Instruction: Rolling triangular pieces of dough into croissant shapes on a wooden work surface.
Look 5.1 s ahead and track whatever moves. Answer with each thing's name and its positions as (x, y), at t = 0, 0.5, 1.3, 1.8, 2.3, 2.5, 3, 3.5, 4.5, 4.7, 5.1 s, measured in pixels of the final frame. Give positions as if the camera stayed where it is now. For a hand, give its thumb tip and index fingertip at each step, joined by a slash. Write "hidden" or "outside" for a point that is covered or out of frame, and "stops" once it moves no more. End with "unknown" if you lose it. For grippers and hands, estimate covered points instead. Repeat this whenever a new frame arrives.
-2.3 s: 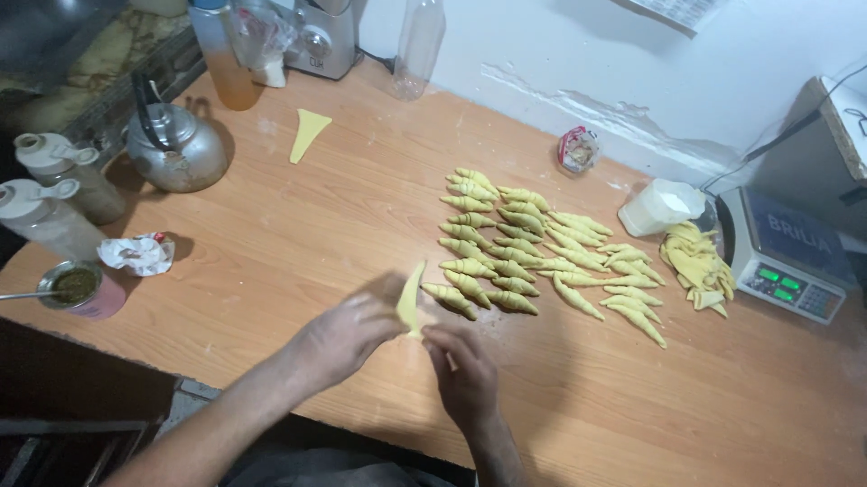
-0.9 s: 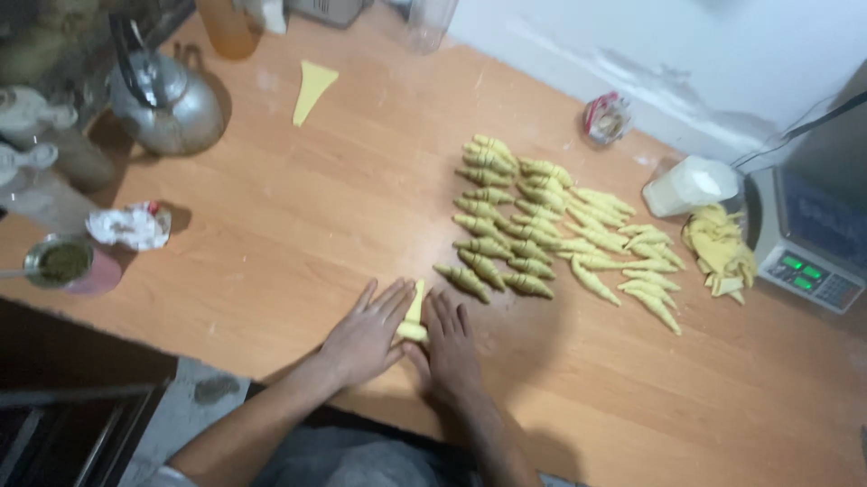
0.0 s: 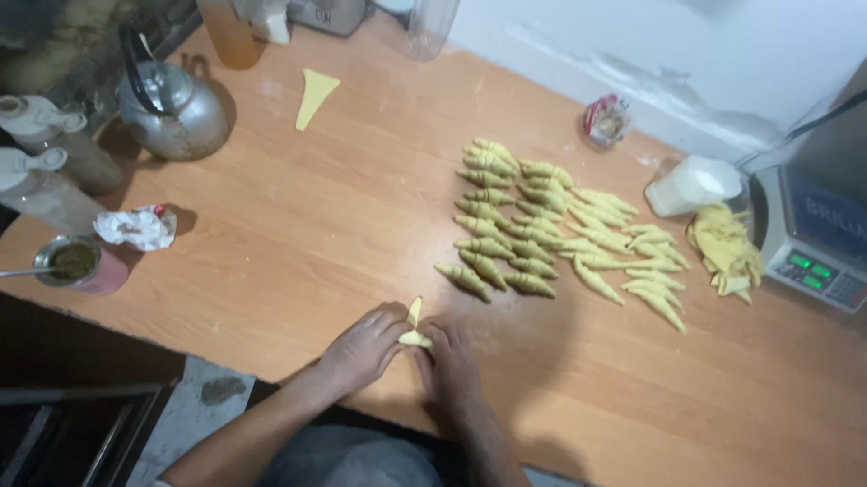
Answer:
yellow dough triangle for a croissant: (415, 334) (409, 316) (414, 349) (416, 282) hidden hidden hidden hidden hidden hidden hidden
yellow dough triangle for a croissant: (314, 95) (314, 95) (314, 95) (314, 95) (314, 95) outside (403, 172) (411, 347) (446, 385) (440, 286) (412, 278)
left hand: (403, 350)/(410, 325) (400, 342)/(400, 288) (441, 399)/(444, 342) (382, 213)/(376, 213) (327, 74)/(332, 39) (312, 54)/(309, 28) (383, 198)/(368, 192) (413, 296)/(393, 314) (445, 377)/(453, 338) (416, 314)/(424, 302) (390, 358)/(396, 318)
right hand: (414, 351)/(423, 321) (395, 344)/(425, 298) (447, 304)/(470, 298) (420, 293)/(421, 269) (426, 250)/(426, 241) (403, 278)/(402, 268) (418, 252)/(439, 218) (395, 332)/(386, 313) (437, 360)/(449, 317) (437, 312)/(442, 294) (408, 359)/(416, 325)

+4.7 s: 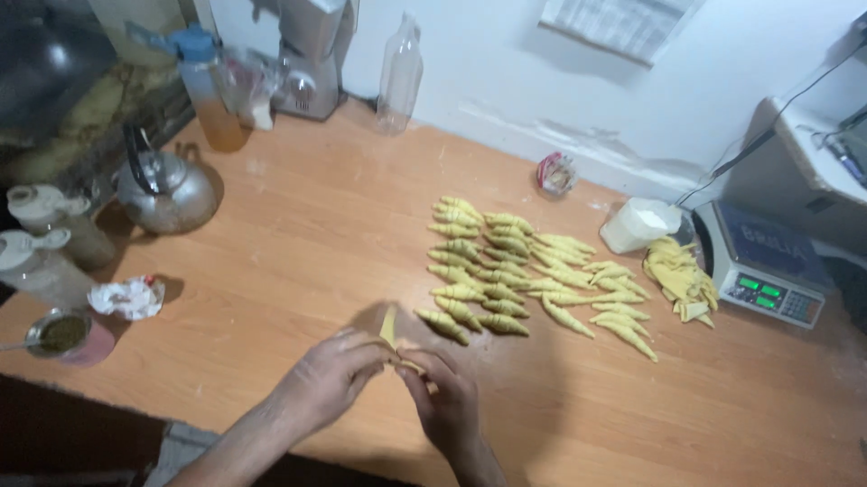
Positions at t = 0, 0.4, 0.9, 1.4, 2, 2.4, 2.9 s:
yellow dough triangle for a croissant: (389, 338) (375, 335) (371, 338) (362, 334) (373, 352) (376, 364) (356, 347)
left hand: (380, 371)/(388, 359) (365, 421)/(369, 380) (373, 387)/(379, 365) (372, 371)/(368, 323) (381, 407)/(375, 351) (368, 393)/(373, 370) (371, 388)/(366, 335)
right hand: (402, 369)/(405, 351) (382, 422)/(390, 386) (391, 392)/(388, 372) (372, 370)/(390, 326) (371, 401)/(385, 354) (387, 406)/(391, 380) (369, 381)/(385, 334)

